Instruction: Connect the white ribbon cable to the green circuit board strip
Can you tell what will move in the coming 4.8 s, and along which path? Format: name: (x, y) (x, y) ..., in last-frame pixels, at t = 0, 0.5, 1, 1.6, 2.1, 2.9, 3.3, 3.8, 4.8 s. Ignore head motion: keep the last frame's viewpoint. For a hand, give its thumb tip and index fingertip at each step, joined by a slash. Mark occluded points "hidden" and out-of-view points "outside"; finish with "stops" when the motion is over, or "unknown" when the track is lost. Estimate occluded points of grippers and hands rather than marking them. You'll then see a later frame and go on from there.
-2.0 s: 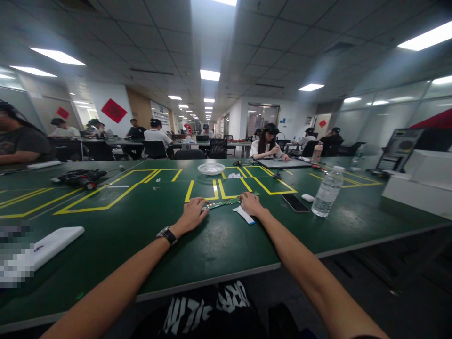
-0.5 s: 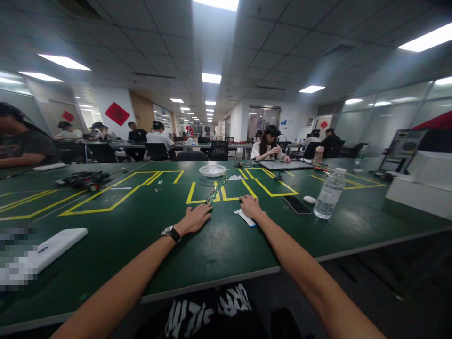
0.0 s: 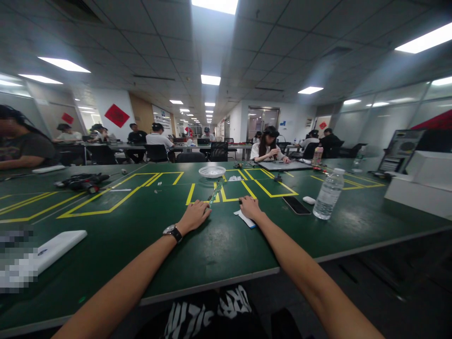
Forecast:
green circuit board strip: (212, 198) (208, 220) (199, 239) (200, 228) (200, 231) (201, 231) (201, 231) (201, 231) (202, 236)
white ribbon cable: (245, 218) (245, 218) (242, 219) (234, 224) stops
left hand: (211, 210)/(211, 208) (212, 209)/(210, 217) (212, 218)/(210, 207) (214, 209)/(214, 203) (211, 209)/(214, 204) (210, 208)/(213, 203) (210, 208)/(213, 203) (210, 208)/(213, 204) (211, 207)/(214, 207)
right hand: (241, 204)/(239, 200) (243, 204)/(246, 200) (236, 210)/(240, 206) (218, 212)/(220, 214) (215, 211)/(216, 213) stops

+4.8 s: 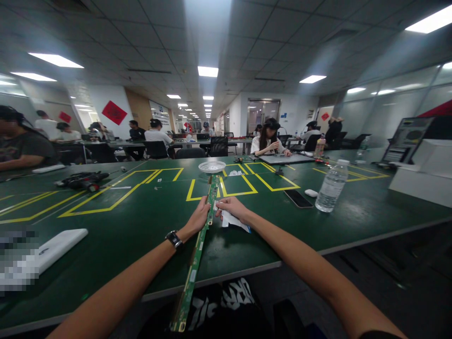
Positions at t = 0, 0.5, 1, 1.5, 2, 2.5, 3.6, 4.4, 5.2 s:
green circuit board strip: (203, 232) (203, 231) (203, 232) (203, 233) (203, 232) (223, 207) (225, 194) (216, 189) (203, 228)
white ribbon cable: (232, 220) (233, 219) (232, 221) (233, 223) (233, 222) (253, 210) (252, 214) stops
left hand: (211, 203)/(214, 202) (211, 202)/(214, 200) (210, 203)/(214, 201) (213, 204)/(215, 200) (216, 203)/(218, 199) (196, 195)/(198, 193) (201, 199)/(204, 198) (208, 208)/(209, 203) (210, 203)/(209, 208)
right hand: (215, 205)/(216, 210) (216, 203)/(217, 209) (216, 203)/(216, 211) (215, 205)/(218, 215) (216, 205)/(218, 213) (248, 192)/(253, 197) (248, 200)/(243, 194) (247, 200)/(244, 193) (247, 200)/(254, 196)

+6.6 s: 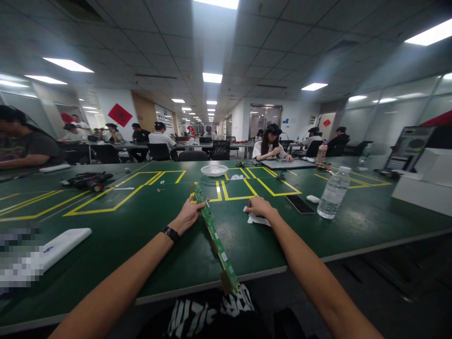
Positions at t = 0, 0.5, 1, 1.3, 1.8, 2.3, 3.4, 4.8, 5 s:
green circuit board strip: (210, 223) (207, 222) (206, 229) (206, 231) (205, 233) (206, 232) (205, 233) (236, 204) (235, 204)
white ribbon cable: (255, 219) (253, 217) (234, 225) (233, 226) (234, 227) (234, 226) (236, 230) (259, 211) (258, 211)
left hand: (207, 204)/(202, 194) (205, 197)/(204, 196) (214, 202)/(211, 195) (217, 203)/(215, 195) (217, 204)/(216, 195) (217, 204)/(216, 194) (218, 208)/(216, 199) (197, 195)/(199, 192) (203, 199)/(205, 197)
right hand: (246, 212)/(250, 211) (244, 210)/(246, 205) (221, 211)/(225, 215) (219, 211)/(224, 214) (219, 212)/(223, 215) (219, 212)/(224, 215) (218, 216)/(222, 219) (258, 200)/(261, 197) (256, 200)/(257, 198)

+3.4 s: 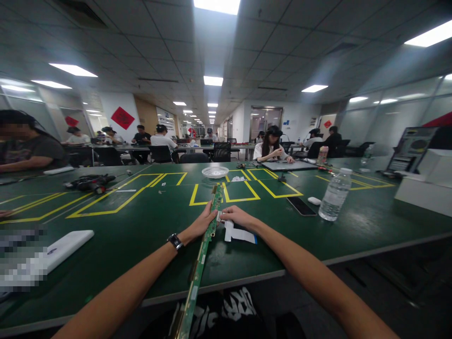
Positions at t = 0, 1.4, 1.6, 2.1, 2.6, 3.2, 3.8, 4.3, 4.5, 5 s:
green circuit board strip: (206, 235) (236, 206) (235, 206) (235, 204) (232, 205) (236, 201) (234, 188) stops
white ribbon cable: (237, 233) (257, 213) (256, 214) (254, 212) (253, 207) (242, 199) (238, 189) stops
left hand: (218, 210)/(217, 201) (198, 197)/(200, 194) (204, 201)/(206, 199) (215, 210)/(217, 207) (226, 225)/(230, 222) (226, 226)/(231, 224) stops
right hand: (219, 218)/(223, 221) (259, 201)/(261, 199) (257, 202)/(258, 200) (258, 201)/(257, 198) (257, 202)/(255, 201) (256, 201)/(254, 199) (256, 201)/(254, 197) (256, 200)/(254, 197) (256, 200)/(254, 197) (253, 200)/(247, 191)

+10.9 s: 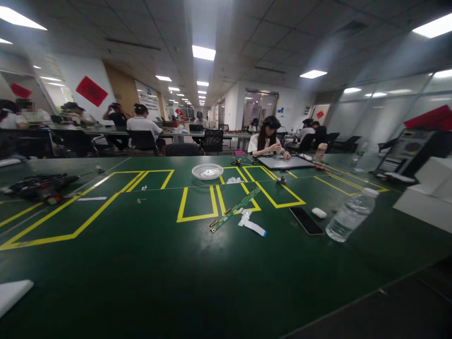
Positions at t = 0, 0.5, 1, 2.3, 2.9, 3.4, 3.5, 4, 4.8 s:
green circuit board strip: (237, 208) (237, 208) (237, 208) (237, 208) (223, 222) (220, 228) (225, 229) (219, 231) (224, 231)
white ribbon cable: (251, 224) (251, 224) (251, 224) (247, 221) (248, 215) (255, 233) (253, 235) (245, 238) (249, 237)

